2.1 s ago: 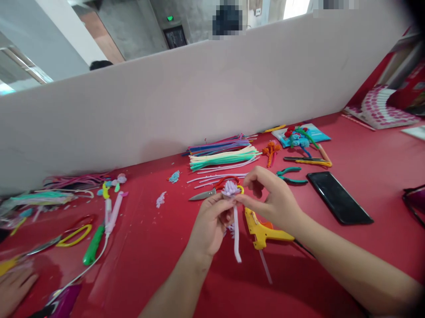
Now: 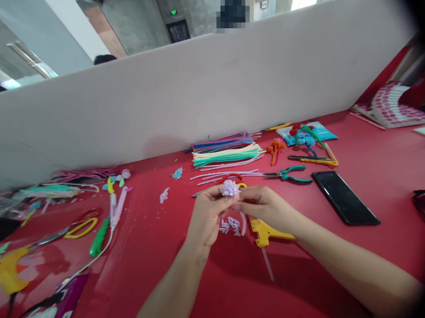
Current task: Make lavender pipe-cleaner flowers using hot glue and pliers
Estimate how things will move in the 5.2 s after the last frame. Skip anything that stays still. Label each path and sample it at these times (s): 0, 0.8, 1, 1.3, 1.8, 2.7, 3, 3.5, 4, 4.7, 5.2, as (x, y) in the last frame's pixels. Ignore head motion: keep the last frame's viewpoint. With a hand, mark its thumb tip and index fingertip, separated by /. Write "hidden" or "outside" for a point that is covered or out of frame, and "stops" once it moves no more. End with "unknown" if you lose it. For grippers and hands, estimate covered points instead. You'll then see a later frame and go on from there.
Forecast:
lavender pipe-cleaner flower: (230, 189) (229, 189) (235, 196) (235, 208) (235, 218) (227, 216) (214, 205) (209, 208) (219, 217) (232, 224) (223, 219)
teal-handled needle-nose pliers: (284, 175) (284, 175) (284, 175) (284, 175) (284, 175) (284, 175) (284, 175) (284, 175) (285, 174) (267, 186) (267, 195)
left hand: (241, 197)/(235, 197) (236, 196)/(229, 204) (236, 201)/(228, 215) (234, 214)/(230, 224) (238, 225)/(231, 235) (234, 225)/(231, 228) (223, 212)/(220, 213) (215, 211)/(215, 214) (223, 221)/(227, 222) (236, 226)/(244, 222) (230, 219)/(235, 216)
right hand: (233, 205)/(238, 215) (243, 196)/(243, 198) (243, 205)/(246, 207) (249, 216)/(246, 222) (247, 228)/(244, 234) (245, 220)/(245, 227) (249, 217)/(256, 225) (278, 235)/(256, 226) (282, 183)/(284, 175) (281, 196)/(270, 201) (269, 210)/(269, 214)

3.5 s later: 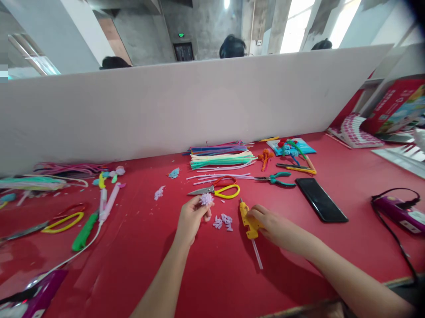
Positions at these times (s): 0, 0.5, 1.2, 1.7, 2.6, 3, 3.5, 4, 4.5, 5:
lavender pipe-cleaner flower: (207, 200) (216, 207) (227, 214) (219, 210) outside hidden hidden hidden hidden hidden
teal-handled needle-nose pliers: (273, 179) (273, 178) (259, 183) (258, 191) outside hidden hidden hidden hidden hidden
left hand: (213, 202)/(211, 206) (220, 211)/(222, 212) (231, 216)/(238, 213) (225, 210)/(230, 208) outside unknown
right hand: (267, 228)/(248, 220) (271, 185)/(273, 178) (270, 189)/(261, 194) (259, 202)/(259, 206) outside unknown

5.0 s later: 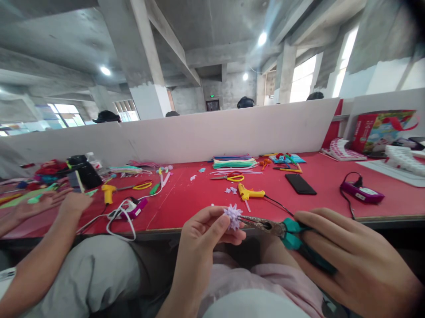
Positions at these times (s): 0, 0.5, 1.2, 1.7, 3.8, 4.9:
lavender pipe-cleaner flower: (232, 217) (234, 216) (234, 214) (234, 212) (241, 223) (233, 217)
teal-handled needle-nose pliers: (290, 233) (292, 230) (291, 223) (287, 219) (299, 224) hidden
left hand: (229, 215)/(228, 213) (233, 213)/(229, 211) (231, 208)/(239, 212) (229, 207)/(241, 213) (235, 211)/(242, 234) (232, 221)/(238, 218)
right hand: (298, 248)/(294, 243) (301, 242)/(302, 240) (310, 237)/(306, 238) (316, 237)/(295, 231) (319, 235)/(308, 236) unknown

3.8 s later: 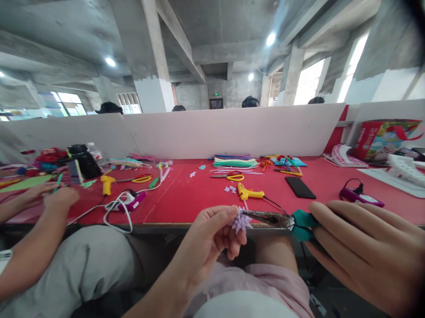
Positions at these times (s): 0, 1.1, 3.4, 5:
lavender pipe-cleaner flower: (240, 221) (233, 214) (236, 222) (234, 219)
left hand: (235, 208)/(241, 232) (231, 218)/(238, 216) (238, 229)/(238, 212) (232, 224)/(235, 211)

